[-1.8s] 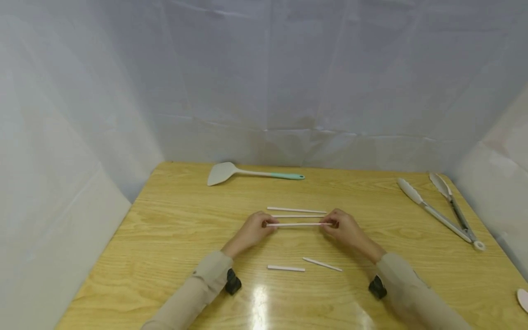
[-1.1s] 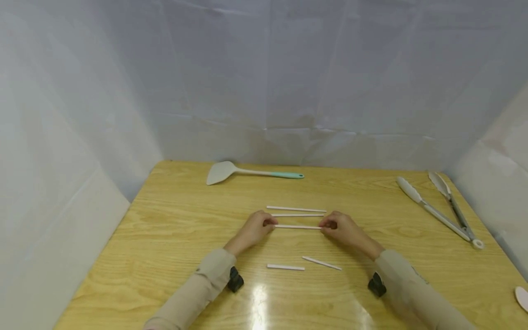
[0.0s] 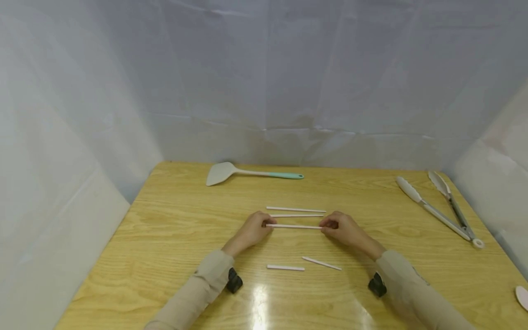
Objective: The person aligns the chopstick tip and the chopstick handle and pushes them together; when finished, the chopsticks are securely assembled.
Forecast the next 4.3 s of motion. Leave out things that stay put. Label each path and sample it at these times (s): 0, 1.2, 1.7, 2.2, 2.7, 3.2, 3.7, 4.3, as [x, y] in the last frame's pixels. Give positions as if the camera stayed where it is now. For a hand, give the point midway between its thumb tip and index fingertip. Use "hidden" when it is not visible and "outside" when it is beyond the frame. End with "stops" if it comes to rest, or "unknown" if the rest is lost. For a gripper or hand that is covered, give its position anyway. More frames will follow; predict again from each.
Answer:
pale pink chopstick handle: [285, 268] [285, 268] [285, 268] [285, 268] [286, 267] [286, 267] [285, 253] [285, 241]
pale pink chopstick tip: [322, 263] [322, 263] [322, 263] [322, 263] [322, 263] [322, 262] [320, 252] [319, 244]
left hand: [268, 224] [268, 232] [272, 245] [276, 259] [275, 264] [274, 263] [275, 251] [274, 240]
right hand: [313, 226] [313, 234] [311, 247] [309, 256] [308, 260] [309, 258] [309, 249] [307, 241]

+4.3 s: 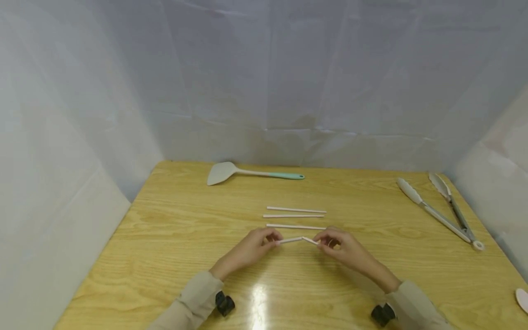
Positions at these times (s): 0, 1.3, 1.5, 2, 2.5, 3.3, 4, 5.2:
pale pink chopstick handle: [285, 241] [285, 238] [285, 238] [284, 237] [284, 235] [283, 231] [281, 231] [280, 236]
pale pink chopstick tip: [319, 244] [321, 241] [320, 239] [320, 238] [320, 239] [318, 235] [315, 233] [313, 236]
left hand: [275, 239] [276, 236] [279, 236] [279, 235] [277, 235] [276, 230] [270, 230] [269, 234]
right hand: [307, 241] [308, 239] [306, 238] [307, 238] [306, 238] [308, 234] [315, 234] [309, 235]

